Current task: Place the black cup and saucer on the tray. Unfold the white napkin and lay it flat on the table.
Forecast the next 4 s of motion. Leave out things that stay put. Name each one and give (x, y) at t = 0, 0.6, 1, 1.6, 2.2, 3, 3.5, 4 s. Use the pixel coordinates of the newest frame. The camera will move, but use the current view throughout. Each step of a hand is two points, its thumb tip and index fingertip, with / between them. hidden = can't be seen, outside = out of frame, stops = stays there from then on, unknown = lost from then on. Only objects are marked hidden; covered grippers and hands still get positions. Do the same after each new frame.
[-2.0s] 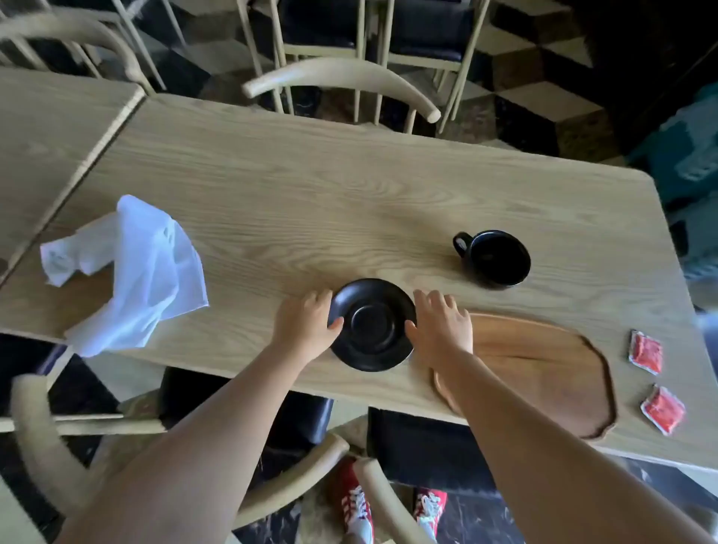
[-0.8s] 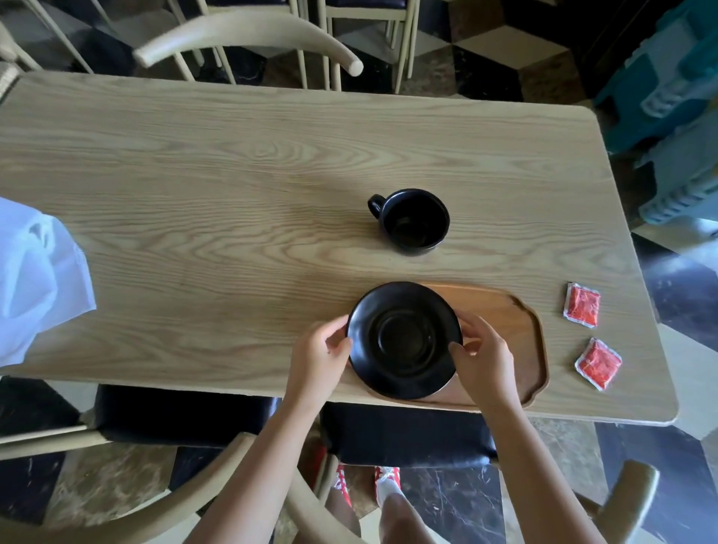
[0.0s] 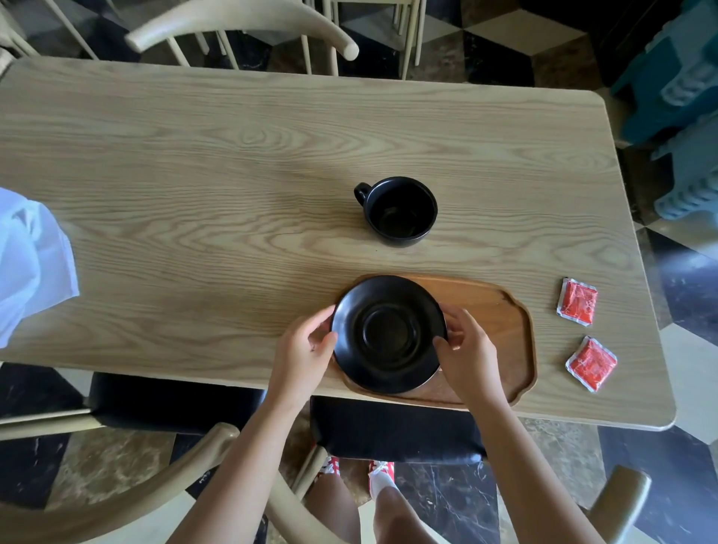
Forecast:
black cup with handle: (399, 211) (399, 211) (397, 218) (401, 223) (389, 322) (389, 326) (400, 325) (400, 325)
left hand: (331, 333)/(333, 306) (364, 238)/(384, 204) (383, 265)/(391, 236) (363, 224)/(360, 200) (352, 326)/(348, 294) (355, 330)/(346, 296) (153, 362)/(145, 339) outside
right hand: (436, 338)/(433, 304) (417, 238)/(414, 215) (428, 230)/(423, 230) (437, 230)/(435, 199) (420, 328)/(422, 301) (423, 328)/(428, 306) (177, 341)/(189, 299) outside

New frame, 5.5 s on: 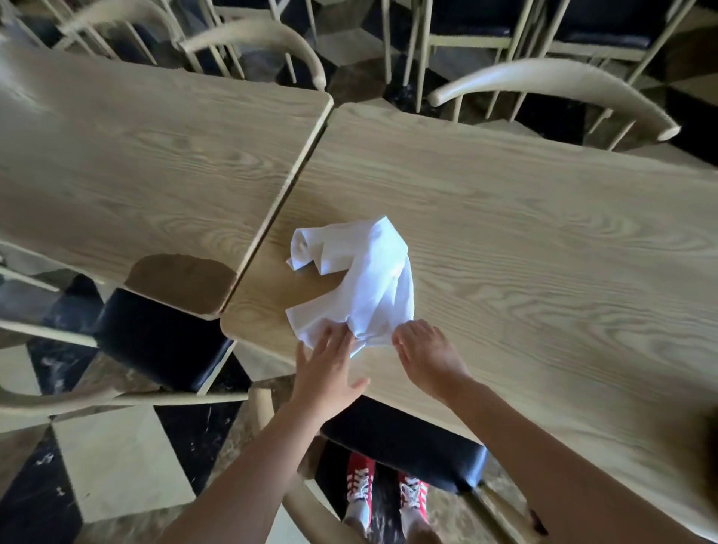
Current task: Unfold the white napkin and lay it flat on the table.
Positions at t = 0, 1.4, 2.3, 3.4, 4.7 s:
white cloth napkin: (361, 283) (512, 315) (585, 81) (454, 301) (456, 294)
left hand: (367, 374)/(349, 322) (367, 173)/(358, 189) outside (338, 367)/(344, 346) (460, 363)/(486, 327)
right hand: (405, 357)/(403, 351) outside outside (536, 447)/(548, 422) (514, 387)/(543, 358)

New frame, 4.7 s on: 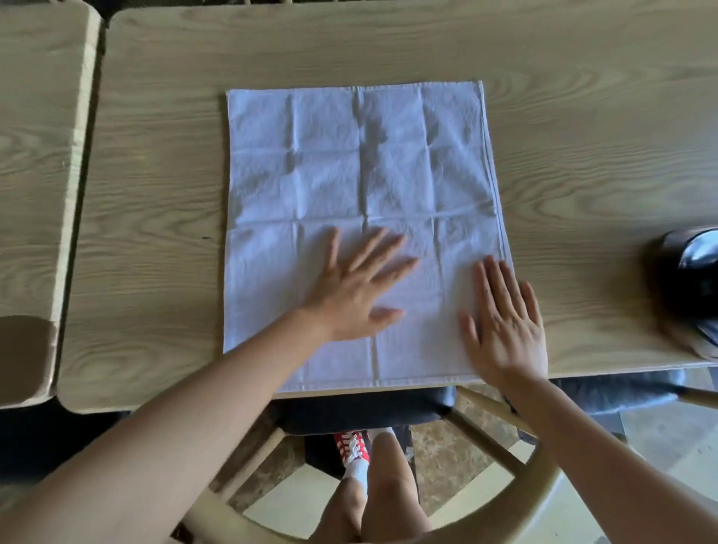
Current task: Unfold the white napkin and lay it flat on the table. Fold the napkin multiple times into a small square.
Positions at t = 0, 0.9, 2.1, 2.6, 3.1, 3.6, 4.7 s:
white cloth napkin: (367, 230) (364, 236) (366, 241) (362, 219) (367, 246) (369, 292) (367, 246)
left hand: (400, 308)/(413, 255) (296, 194)/(282, 144) (288, 125)/(272, 84) (315, 325)/(307, 271) (266, 395)/(266, 389) (242, 409)/(238, 421) (250, 181)/(251, 185)
right hand: (465, 309)/(483, 264) (344, 199)/(348, 156) (436, 109)/(458, 68) (422, 295)/(422, 241) (482, 384)/(461, 365) (502, 381)/(502, 397) (445, 165)/(445, 164)

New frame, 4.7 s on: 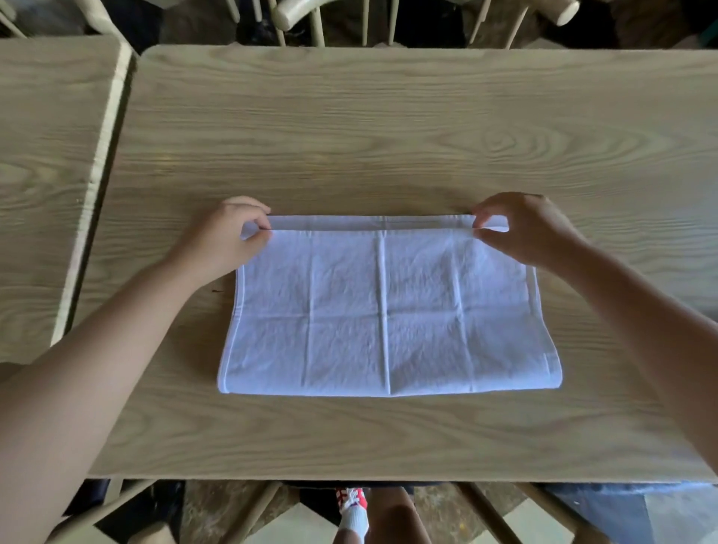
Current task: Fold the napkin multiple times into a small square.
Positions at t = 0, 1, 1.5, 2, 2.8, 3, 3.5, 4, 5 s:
white cloth napkin: (385, 308) (386, 296) (384, 297) (385, 303) (384, 344) (382, 344) (380, 360) (333, 373) (312, 357)
left hand: (265, 231)/(267, 236) (364, 264)/(357, 220) (293, 259)/(263, 208) (343, 339)/(336, 290) (345, 400)/(333, 339) (410, 428)/(404, 369) (418, 441)/(406, 379) (391, 307)/(381, 303) (234, 326)/(234, 295)
right hand: (475, 228)/(475, 226) (416, 259)/(418, 218) (470, 265)/(495, 219) (398, 344)/(402, 296) (522, 401)/(556, 373) (531, 402)/(552, 381) (545, 388)/(538, 386) (381, 402)/(378, 410) (228, 433)/(232, 427)

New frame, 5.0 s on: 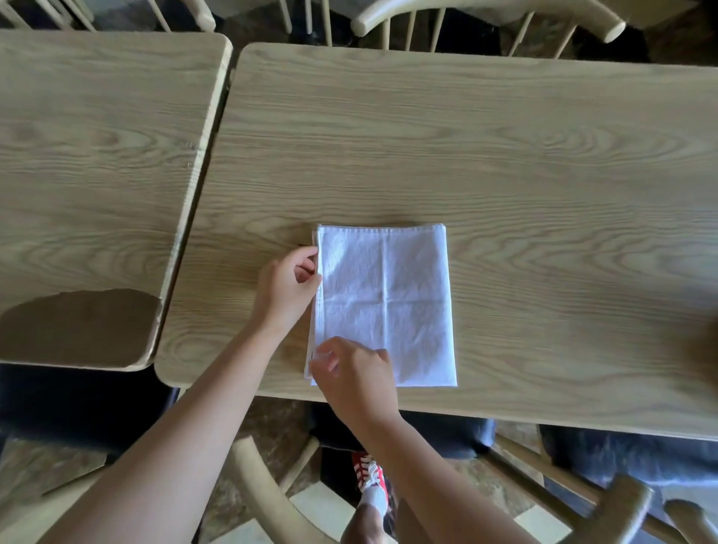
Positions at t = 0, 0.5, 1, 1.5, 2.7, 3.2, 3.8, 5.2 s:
white cloth napkin: (384, 304) (383, 305) (446, 325) (452, 331) (453, 326) (449, 337) (453, 317) (460, 286)
left hand: (316, 275)/(317, 249) (342, 298)/(315, 259) (424, 350)/(410, 303) (445, 299)/(447, 256) (398, 409)/(410, 342) (366, 408)/(394, 354) (372, 390)/(405, 340) (425, 266)/(417, 221)
right hand: (317, 355)/(317, 353) (389, 316)/(387, 276) (459, 349)/(468, 309) (471, 295)/(488, 254) (483, 418)/(492, 347) (500, 422)/(500, 360) (522, 354)/(508, 344) (522, 289)/(534, 276)

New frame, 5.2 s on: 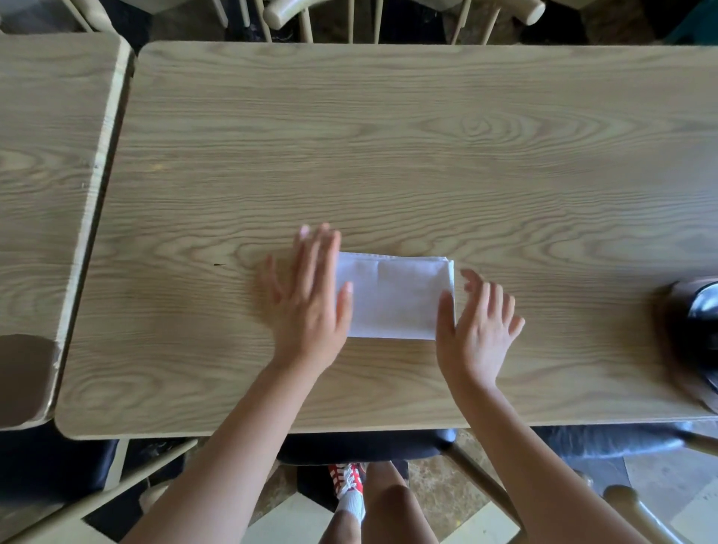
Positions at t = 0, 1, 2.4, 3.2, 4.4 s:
white cloth napkin: (384, 296) (377, 310) (359, 326) (362, 302) (360, 297)
left hand: (344, 279)/(330, 231) (347, 286)/(366, 250) (318, 366)/(335, 331) (318, 331)/(315, 335) (352, 300)/(351, 259)
right hand: (449, 292)/(462, 276) (408, 355)/(422, 307) (396, 374)/(392, 369) (389, 330)/(402, 337) (371, 292)/(365, 253)

